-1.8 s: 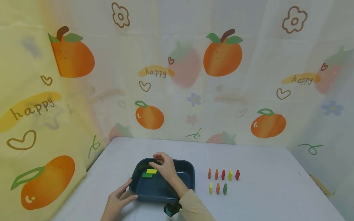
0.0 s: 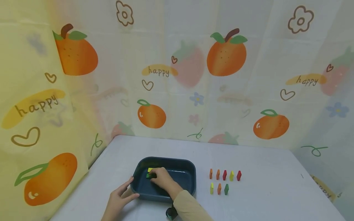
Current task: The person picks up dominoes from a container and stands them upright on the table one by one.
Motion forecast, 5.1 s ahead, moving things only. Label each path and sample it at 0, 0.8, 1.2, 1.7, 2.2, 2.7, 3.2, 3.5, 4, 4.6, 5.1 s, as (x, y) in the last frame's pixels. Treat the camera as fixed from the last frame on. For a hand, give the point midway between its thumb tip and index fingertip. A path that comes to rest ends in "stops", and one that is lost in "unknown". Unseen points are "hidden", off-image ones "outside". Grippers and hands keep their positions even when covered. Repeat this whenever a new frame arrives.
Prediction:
green domino: (150, 176) (154, 179) (152, 175) (152, 174) (152, 173) (155, 175) (160, 176) (165, 175) (176, 174) (186, 176) (195, 175)
right hand: (147, 177) (152, 177) (149, 175) (148, 174) (149, 173) (153, 176) (157, 177) (162, 176) (172, 175) (182, 176) (191, 176)

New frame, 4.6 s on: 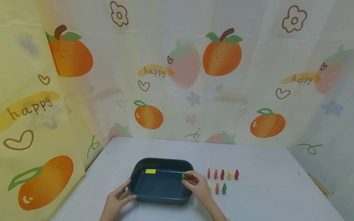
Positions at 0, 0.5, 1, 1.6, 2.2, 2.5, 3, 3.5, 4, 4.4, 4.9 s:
green domino: (183, 176) (192, 175) (202, 177) (213, 177) (225, 178) (229, 179) (232, 183) (233, 187) stops
right hand: (179, 177) (188, 176) (199, 177) (209, 177) (221, 179) (226, 178) (228, 181) (229, 185) stops

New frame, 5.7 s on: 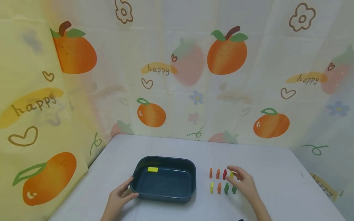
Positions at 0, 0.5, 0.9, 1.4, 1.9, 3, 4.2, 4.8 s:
right hand: (223, 171) (207, 164) (196, 159) (183, 160) (173, 160) (153, 155) (145, 167) (150, 173)

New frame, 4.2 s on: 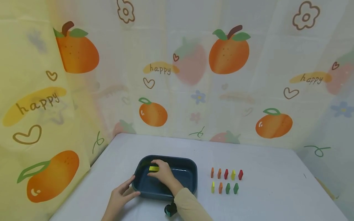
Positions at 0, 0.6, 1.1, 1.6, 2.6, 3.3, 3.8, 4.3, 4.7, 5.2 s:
yellow domino: (154, 169) (154, 171) (154, 176) (156, 178) (155, 173) (159, 174) (164, 174) (167, 173) (174, 171) (180, 172)
right hand: (147, 166) (151, 172) (153, 174) (154, 178) (151, 174) (155, 174) (160, 173) (163, 173) (170, 171) (176, 172)

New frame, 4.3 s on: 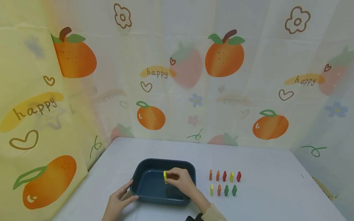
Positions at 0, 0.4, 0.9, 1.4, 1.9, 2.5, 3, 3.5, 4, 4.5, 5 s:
yellow domino: (165, 176) (172, 174) (179, 174) (187, 173) (198, 173) (217, 171) (232, 173) (240, 178) (242, 185) (243, 189) (243, 189)
right hand: (162, 176) (168, 174) (175, 174) (183, 173) (193, 172) (213, 171) (227, 172) (236, 177) (238, 183) (239, 187) (239, 188)

